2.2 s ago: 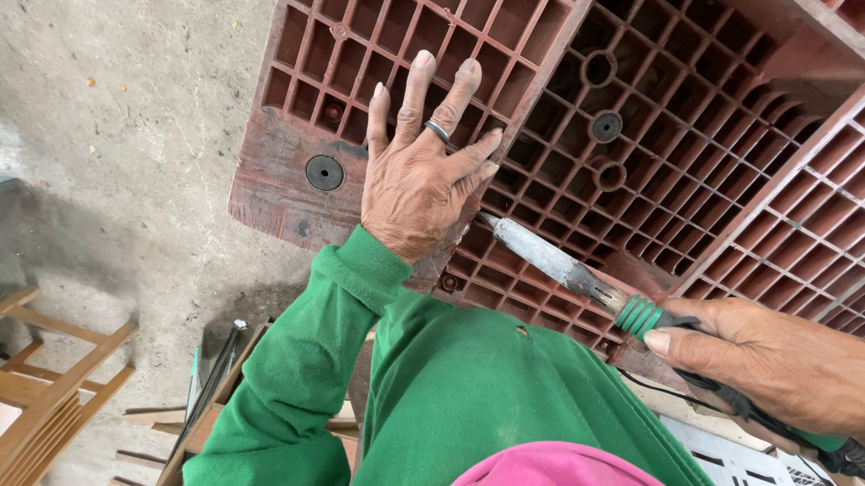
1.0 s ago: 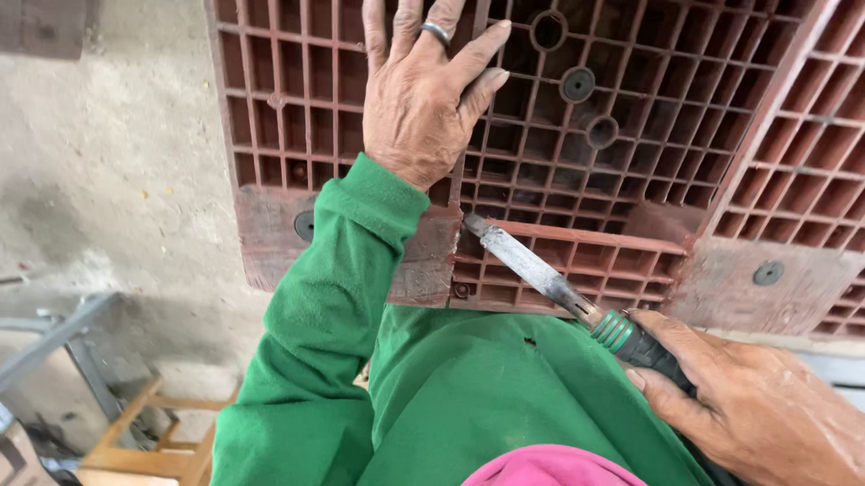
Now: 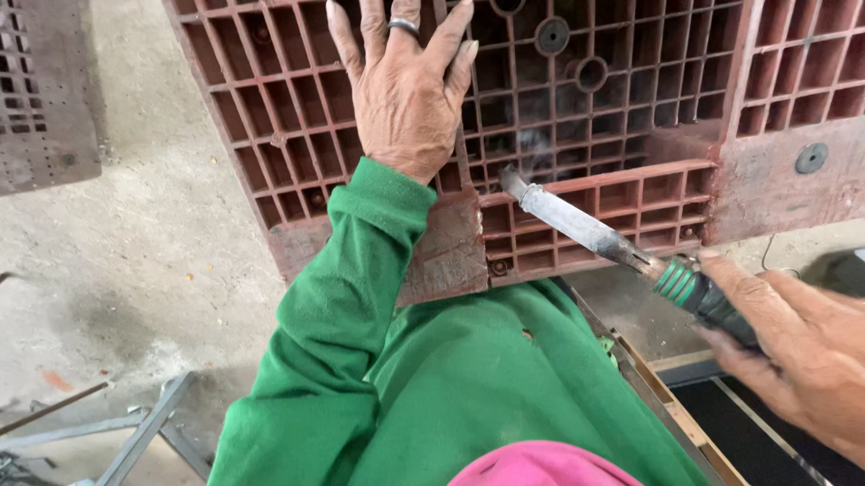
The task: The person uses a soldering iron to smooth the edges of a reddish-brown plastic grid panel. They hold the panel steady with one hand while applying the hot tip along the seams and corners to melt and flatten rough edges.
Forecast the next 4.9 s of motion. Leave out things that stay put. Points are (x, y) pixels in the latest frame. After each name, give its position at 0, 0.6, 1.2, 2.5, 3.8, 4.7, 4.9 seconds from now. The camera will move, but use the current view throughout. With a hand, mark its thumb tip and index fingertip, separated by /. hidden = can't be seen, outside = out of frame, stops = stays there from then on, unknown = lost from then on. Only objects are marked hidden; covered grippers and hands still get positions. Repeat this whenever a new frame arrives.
soldering iron with green and black handle: (665, 275) (630, 220) (613, 217) (506, 180) (489, 182) (551, 173) (538, 185)
left hand: (473, 37)/outside (467, 36)/outside (469, 36)/(466, 0) (460, 48)/(459, 16) (458, 51)/(458, 22) (457, 62)/(459, 34) (459, 58)/(460, 35)
right hand: (704, 337)/(704, 251) (720, 261)/(699, 213) (683, 244)/(646, 159) (620, 167)/(543, 146) (585, 188)/(511, 147) (652, 159)/(593, 130) (604, 168)/(544, 131)

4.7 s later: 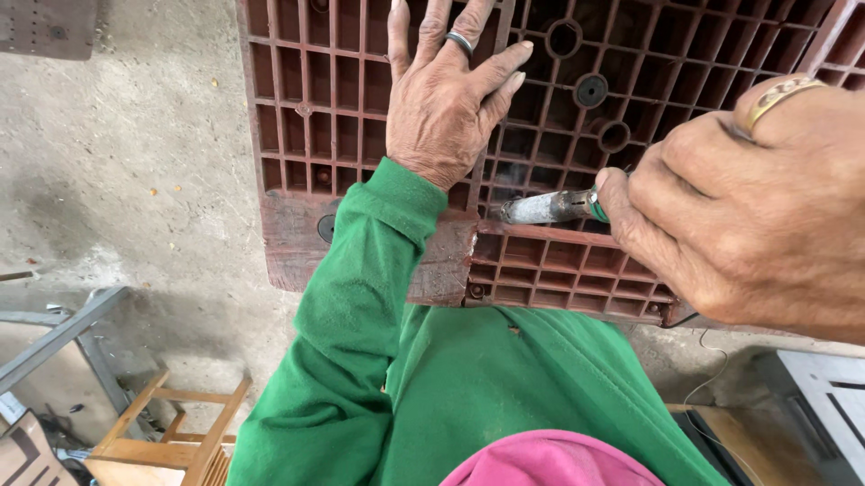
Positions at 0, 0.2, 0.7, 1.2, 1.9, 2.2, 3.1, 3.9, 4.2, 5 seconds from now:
soldering iron with green and black handle: (589, 205) (580, 216) (554, 219) (565, 230) (571, 350) (539, 355) (539, 346) (535, 344) (537, 343) (550, 340)
left hand: (515, 76)/(523, 48) (519, 72)/(524, 49) (511, 72)/(522, 44) (517, 64)/(522, 39) (527, 68)/(527, 40) (533, 141)/(533, 113) (506, 158)/(503, 122) (510, 158)/(504, 122) (507, 159)/(503, 123) (513, 169)/(511, 133)
right hand: (690, 214)/(642, 175) (647, 213)/(600, 166) (634, 260)/(587, 200) (673, 251)/(633, 212) (555, 407)/(572, 363) (549, 410)/(524, 371) (559, 387)/(515, 363) (554, 383)/(513, 357) (557, 383)/(517, 355) (539, 396)/(550, 353)

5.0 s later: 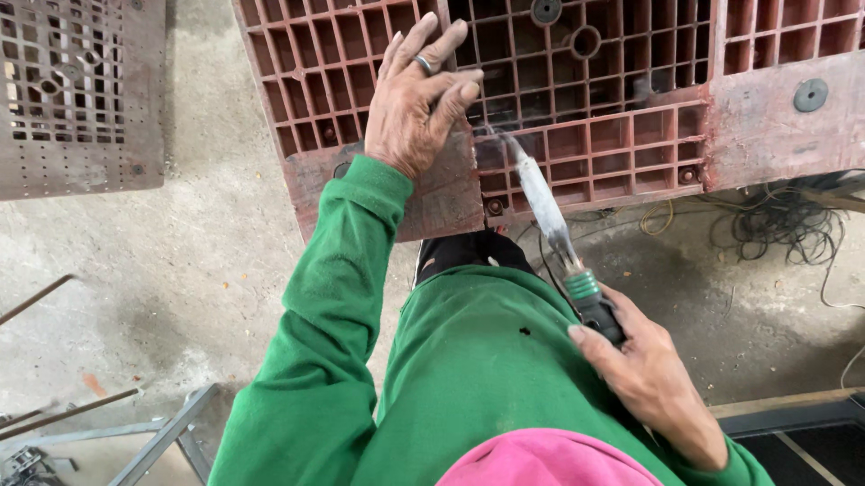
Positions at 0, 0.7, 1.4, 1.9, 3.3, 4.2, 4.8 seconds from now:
soldering iron with green and black handle: (577, 277) (548, 273) (545, 272) (575, 304) (579, 249) (576, 247) (589, 245)
left hand: (477, 92)/(478, 78) (515, 106)/(490, 128) (513, 108)/(503, 121) (511, 102)/(494, 113) (500, 74)/(496, 88) (427, 79)/(396, 50) (430, 73)/(397, 51)
right hand: (577, 334)/(584, 295) (550, 335)/(575, 269) (550, 334)/(571, 269) (585, 367)/(600, 299) (594, 307)/(604, 246) (603, 304)/(597, 226) (622, 297)/(616, 231)

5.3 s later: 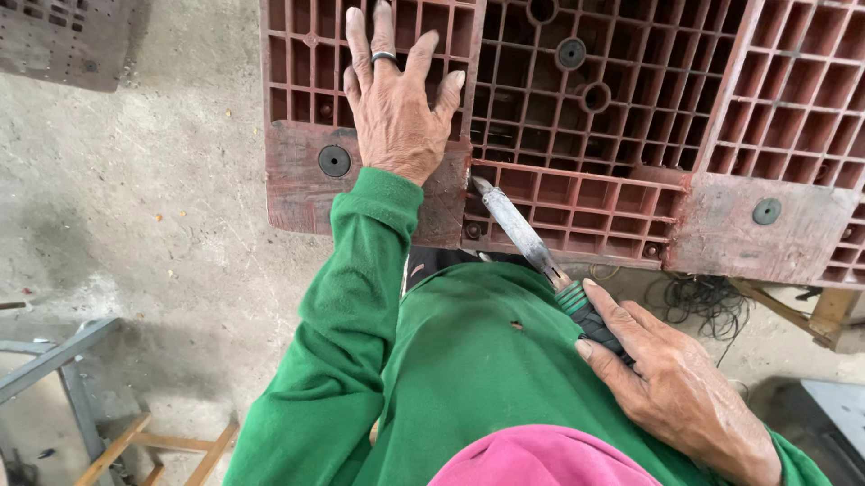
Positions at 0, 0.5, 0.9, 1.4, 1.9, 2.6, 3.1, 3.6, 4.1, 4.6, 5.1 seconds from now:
soldering iron with green and black handle: (568, 292) (564, 285) (564, 282) (568, 282) (572, 289) (579, 271) (582, 265) (582, 266) (570, 273) (577, 286) (569, 280)
left hand: (459, 73)/(434, 39) (473, 97)/(440, 47) (473, 100)/(440, 35) (480, 102)/(441, 34) (478, 103)/(441, 40) (476, 101)/(441, 40) (477, 103)/(439, 41) (476, 103)/(439, 42) (475, 103)/(435, 40) stops
right hand: (577, 348)/(589, 274) (577, 341)/(587, 267) (583, 340)/(591, 272) (584, 337)/(592, 267) (593, 349)/(598, 285) (600, 326)/(609, 259) (609, 318)/(614, 261) (610, 320)/(616, 268) (591, 327)/(596, 261) (598, 342)/(604, 275) (593, 332)/(593, 267)

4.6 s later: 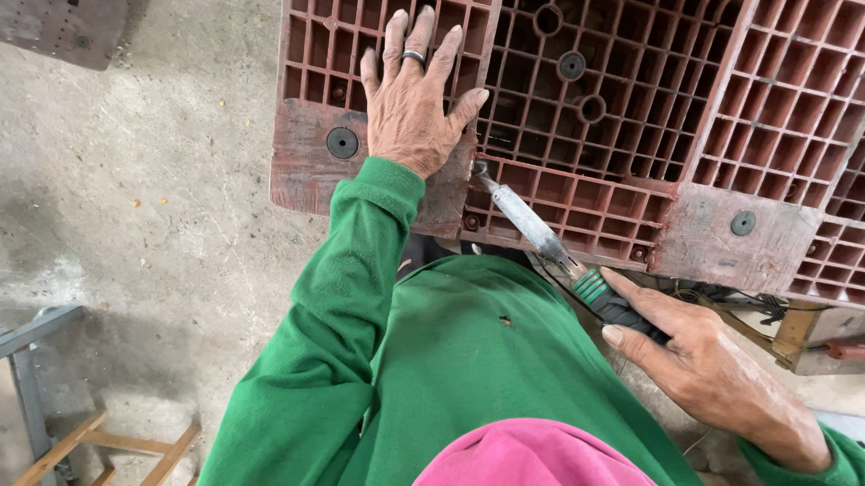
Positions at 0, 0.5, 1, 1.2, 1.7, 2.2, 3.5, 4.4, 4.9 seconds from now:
soldering iron with green and black handle: (584, 279) (576, 274) (580, 268) (581, 269) (580, 269) (579, 269) (599, 259) (606, 243) (606, 254)
left hand: (489, 96)/(455, 32) (485, 94)/(454, 32) (486, 99)/(457, 34) (489, 99)/(458, 33) (488, 97)/(457, 34) (488, 98)/(457, 35) (489, 97)/(455, 31) (492, 102)/(458, 40) (496, 109)/(457, 53)
right hand: (606, 333)/(608, 271) (600, 324)/(597, 264) (599, 315)/(608, 265) (601, 317)/(607, 264) (600, 316)/(607, 265) (604, 319)/(605, 267) (641, 304)/(646, 265) (653, 281)/(635, 245) (658, 294)/(631, 248)

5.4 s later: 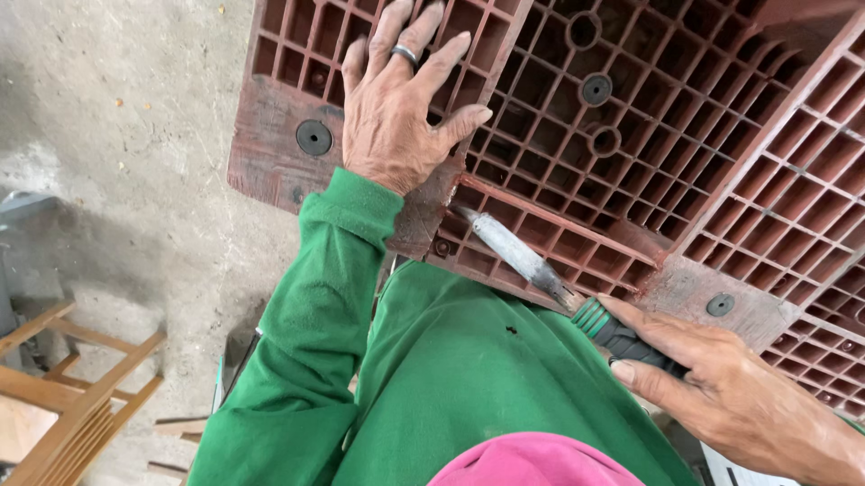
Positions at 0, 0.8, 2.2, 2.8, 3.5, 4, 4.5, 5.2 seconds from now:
soldering iron with green and black handle: (582, 311) (603, 260) (600, 276) (563, 314) (551, 318) (557, 321) (520, 327) (531, 334)
left hand: (492, 116)/(460, 38) (491, 116)/(464, 39) (492, 109)/(469, 26) (492, 114)/(470, 29) (490, 113)/(468, 29) (493, 111)/(472, 26) (491, 111)/(466, 28) (496, 102)/(477, 18)
right hand: (622, 373)/(627, 312) (645, 305)/(638, 259) (644, 336)/(650, 288) (582, 377)/(601, 335) (552, 389)/(581, 328) (579, 374)/(581, 324) (574, 418)/(532, 363) (506, 414)/(558, 382)

